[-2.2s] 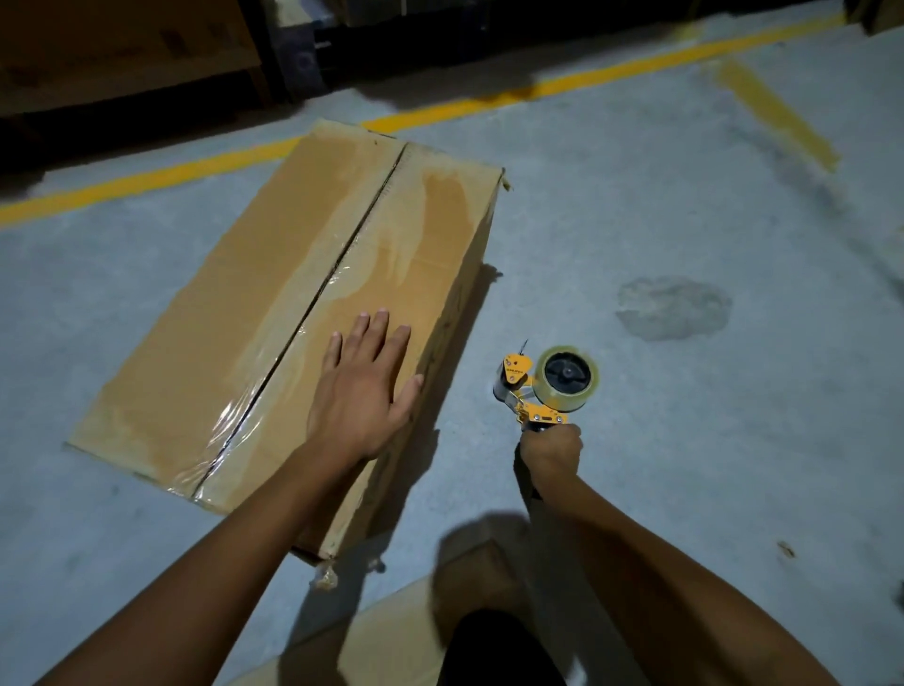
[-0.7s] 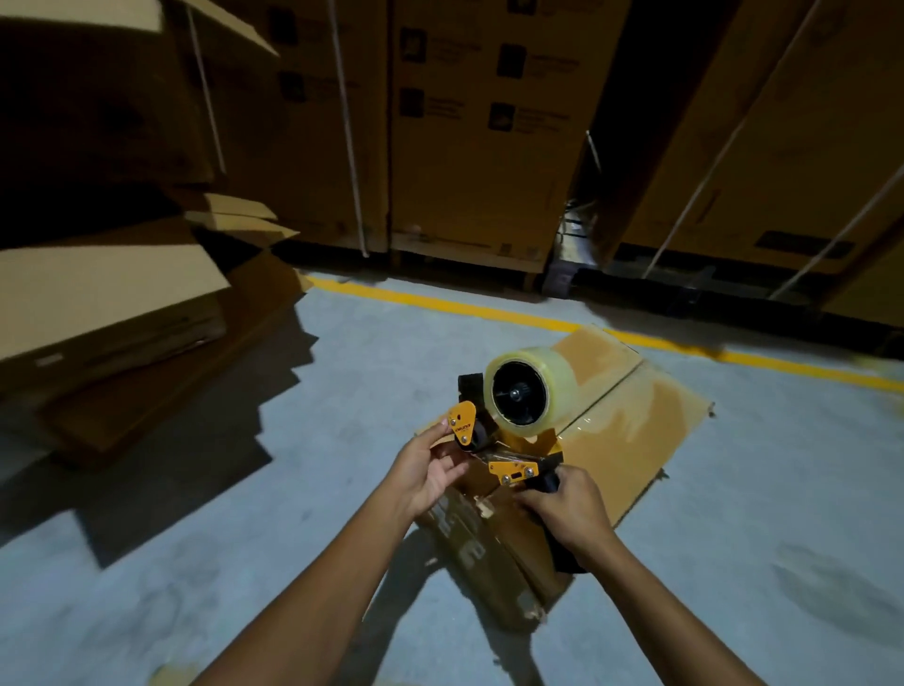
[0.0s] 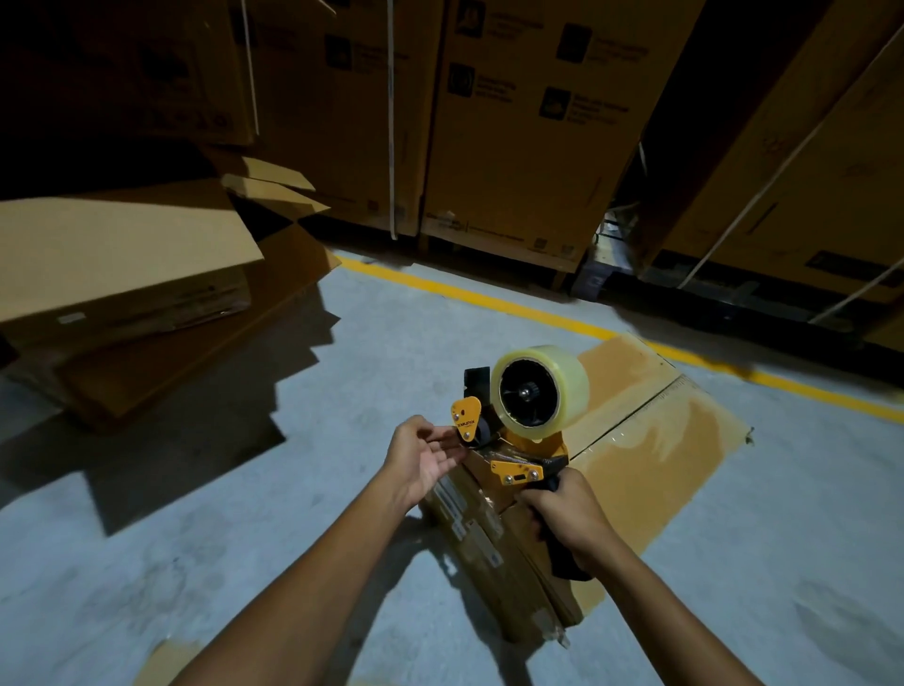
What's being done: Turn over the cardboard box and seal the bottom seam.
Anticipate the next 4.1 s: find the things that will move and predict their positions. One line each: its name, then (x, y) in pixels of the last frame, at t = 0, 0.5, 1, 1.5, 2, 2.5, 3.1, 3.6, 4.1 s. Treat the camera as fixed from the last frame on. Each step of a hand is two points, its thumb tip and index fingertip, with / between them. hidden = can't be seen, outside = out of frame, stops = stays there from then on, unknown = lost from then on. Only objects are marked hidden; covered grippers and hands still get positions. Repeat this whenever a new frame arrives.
yellow and black tape dispenser with clear tape: (518, 429) (496, 425) (476, 422) (477, 423) (482, 422) (492, 445) (509, 469) (519, 486) (532, 505)
left hand: (440, 429)/(456, 435) (434, 427)/(445, 425) (427, 431)/(438, 426) (415, 426)/(406, 418) (437, 435)/(453, 428) (437, 437)/(451, 429) (398, 456)/(449, 425) (427, 474)/(464, 455) (449, 505)/(484, 476)
right hand: (522, 501)/(529, 501) (505, 490)/(508, 488) (482, 479)/(489, 481) (475, 471)/(485, 487) (482, 475)/(490, 486) (504, 506)/(510, 516) (521, 531)/(528, 539) (544, 555)/(550, 564) (567, 571)/(566, 581)

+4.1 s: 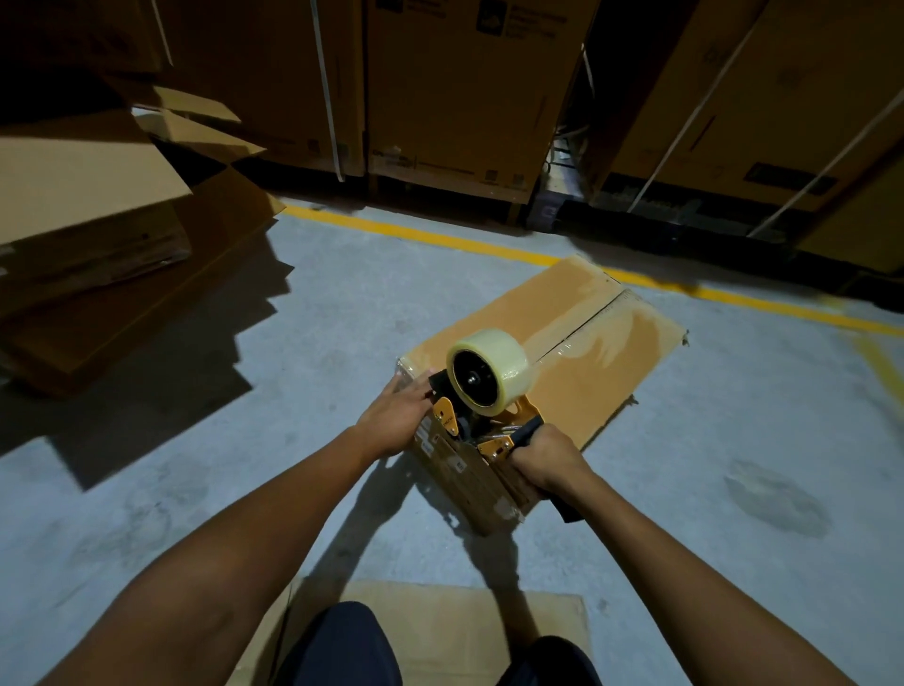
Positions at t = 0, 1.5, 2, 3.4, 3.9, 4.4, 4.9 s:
yellow and black tape dispenser with clear tape: (484, 407) (567, 491) (569, 512) (670, 490) (645, 503) stops
left hand: (412, 421)/(443, 393) (461, 468)/(505, 433) (495, 511)/(512, 470) (622, 422)/(626, 388) (620, 418)/(622, 393) (567, 424)/(572, 404) (498, 429)/(499, 417)
right hand: (518, 459)/(517, 466) (611, 570)/(614, 565) (619, 594)/(619, 592) (648, 506)/(647, 513) (617, 509)/(615, 514) (620, 446)/(617, 438) (504, 472)/(513, 446)

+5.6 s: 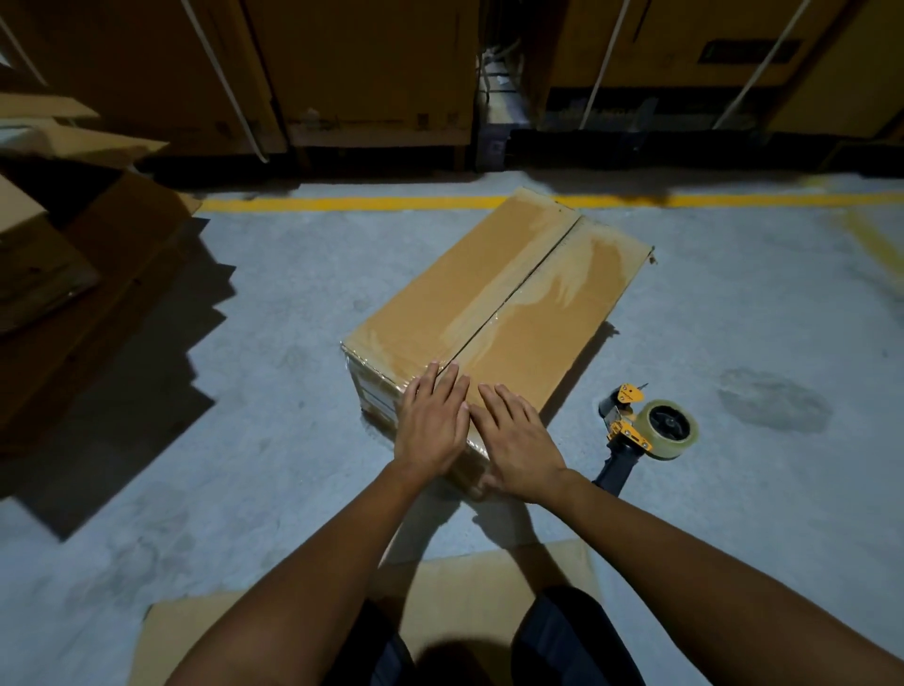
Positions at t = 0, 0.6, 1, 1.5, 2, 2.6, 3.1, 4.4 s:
left hand: (466, 402)/(463, 376) (425, 382)/(422, 358) (384, 347)/(368, 329) (348, 331)/(362, 329) (351, 327)/(367, 328) (377, 318)/(374, 306) (423, 359)/(417, 333) (519, 313)/(525, 286)
right hand: (473, 477)/(472, 404) (446, 431)/(454, 395) (417, 394)/(435, 374) (397, 405)/(434, 378) (389, 391)/(407, 360) (370, 369)/(389, 328) (408, 399)/(428, 357) (521, 311)/(522, 293)

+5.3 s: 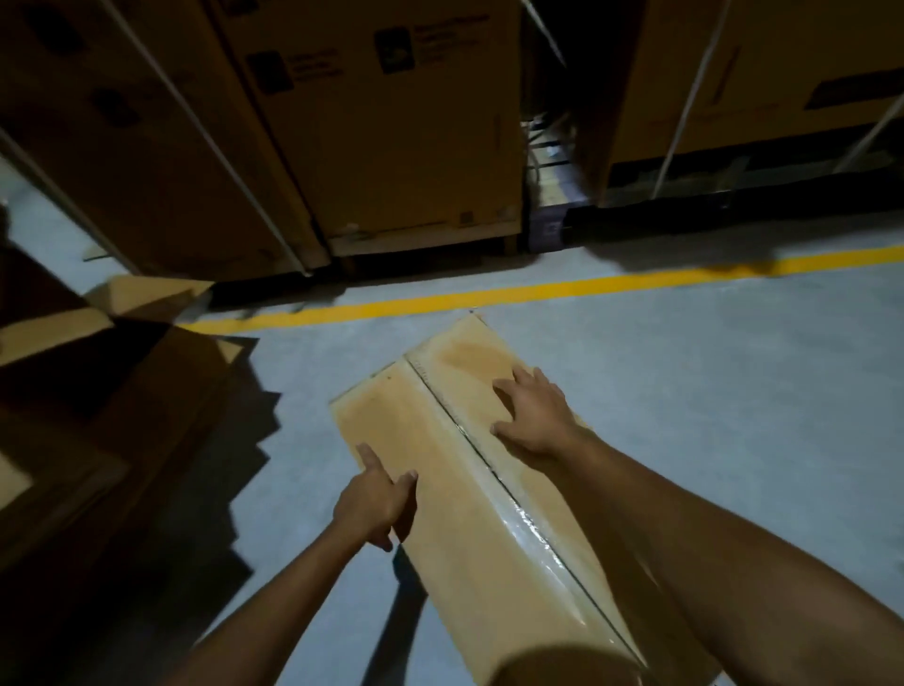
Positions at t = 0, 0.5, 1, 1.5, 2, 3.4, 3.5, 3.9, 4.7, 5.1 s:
closed brown cardboard box: (494, 495) (521, 497) (524, 497) (559, 616) (555, 653) (598, 499) (598, 499) (598, 499) (576, 476) (586, 479)
yellow and black tape dispenser with clear tape: (802, 637) (802, 637) (802, 637) (802, 637) (802, 637) (800, 633) (798, 630) (792, 562) (606, 521) (563, 529)
left hand: (410, 469)/(355, 440) (390, 408)/(363, 388) (353, 493)/(318, 489) (368, 639)/(337, 676) outside (693, 534)/(687, 480) (691, 528)/(683, 481) (648, 520)/(646, 485) (460, 514)/(416, 468) (454, 530)/(468, 526)
right hand: (490, 424)/(497, 380) (404, 547)/(444, 439) (406, 534)/(442, 453) (467, 680)/(543, 594) outside/(543, 649) (738, 639)/(765, 675) (731, 638)/(745, 658) (739, 592)/(728, 600) (562, 603)/(586, 608) (580, 666)/(609, 660)

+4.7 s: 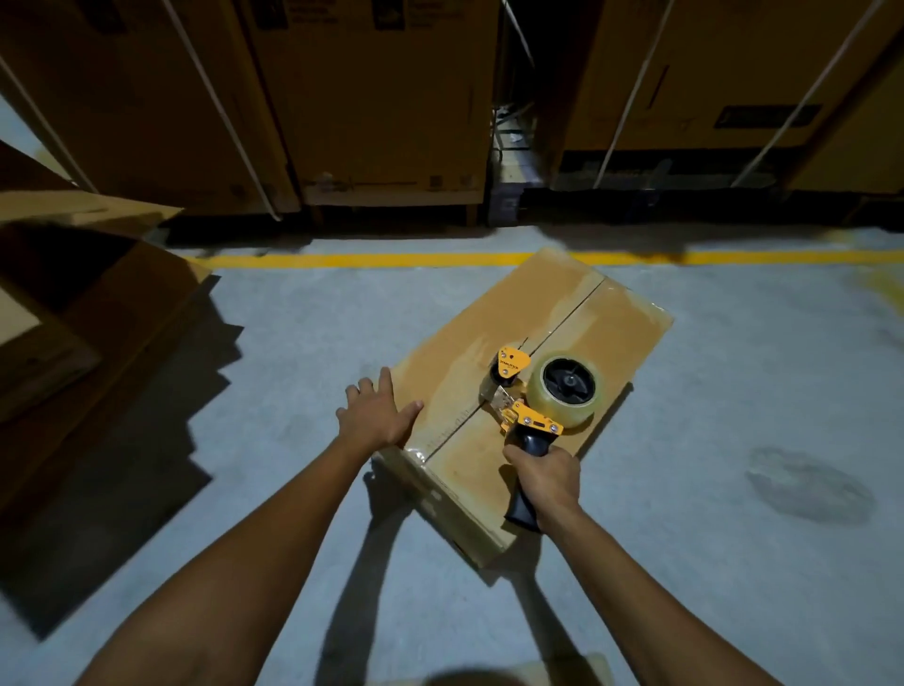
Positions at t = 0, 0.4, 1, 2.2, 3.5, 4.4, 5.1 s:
yellow and black tape dispenser with clear tape: (537, 407) (504, 402) (465, 438) (397, 389) (408, 393) (424, 423) (450, 453)
left hand: (421, 402)/(383, 370) (423, 383)/(432, 389) (384, 516)/(391, 503) (340, 426)/(342, 415) (379, 434)/(382, 417) (345, 469)/(372, 413) (356, 470)/(396, 416)
right hand: (500, 450)/(517, 464) (511, 479)/(532, 473) (496, 559)/(512, 541) (413, 439)/(426, 447) (422, 447)/(428, 459) (445, 481)/(448, 490) (486, 508)/(491, 516)

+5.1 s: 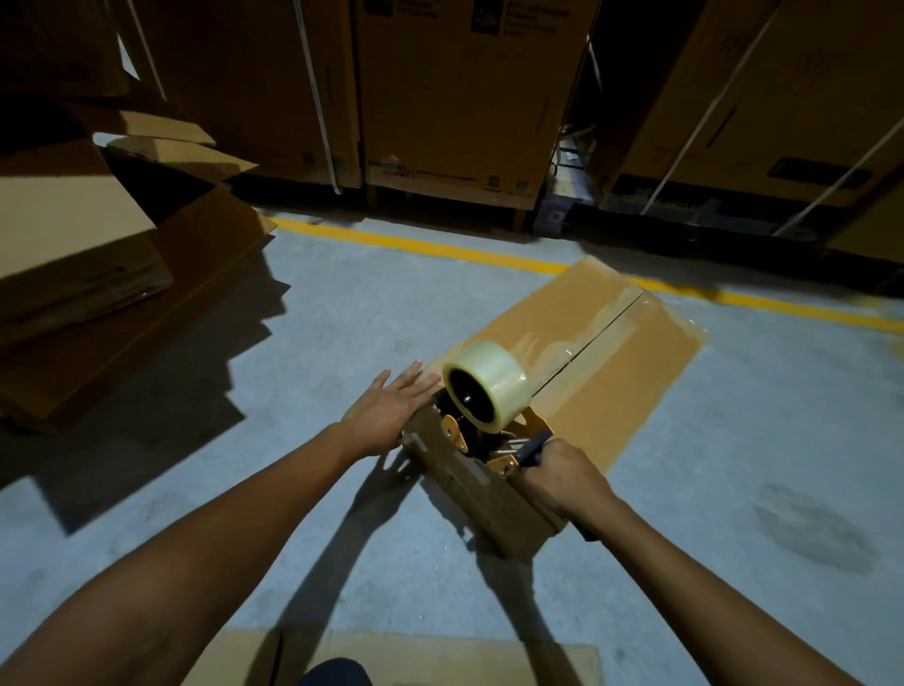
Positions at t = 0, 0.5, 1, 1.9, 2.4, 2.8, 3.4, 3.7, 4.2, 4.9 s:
yellow and black tape dispenser with clear tape: (487, 421) (526, 452) (540, 472) (589, 533) (593, 545) (606, 535) (616, 551) (631, 551) (716, 558) (705, 530)
left hand: (395, 423)/(441, 379) (417, 439)/(462, 396) (451, 478)/(488, 430) (488, 524)/(523, 464) (508, 541)/(520, 507) (511, 540)/(520, 511) (511, 543)/(543, 491) (521, 534)/(546, 485) (580, 475)/(568, 471) (635, 447)/(645, 412)
right hand: (521, 472)/(525, 480) (563, 512)/(569, 523) (584, 531)/(591, 537) (646, 611)/(654, 623) (647, 621)/(669, 638) (650, 621)/(655, 632) (651, 643)/(662, 653) (653, 638)/(675, 648) (705, 630)/(734, 647) (664, 539)/(667, 542)

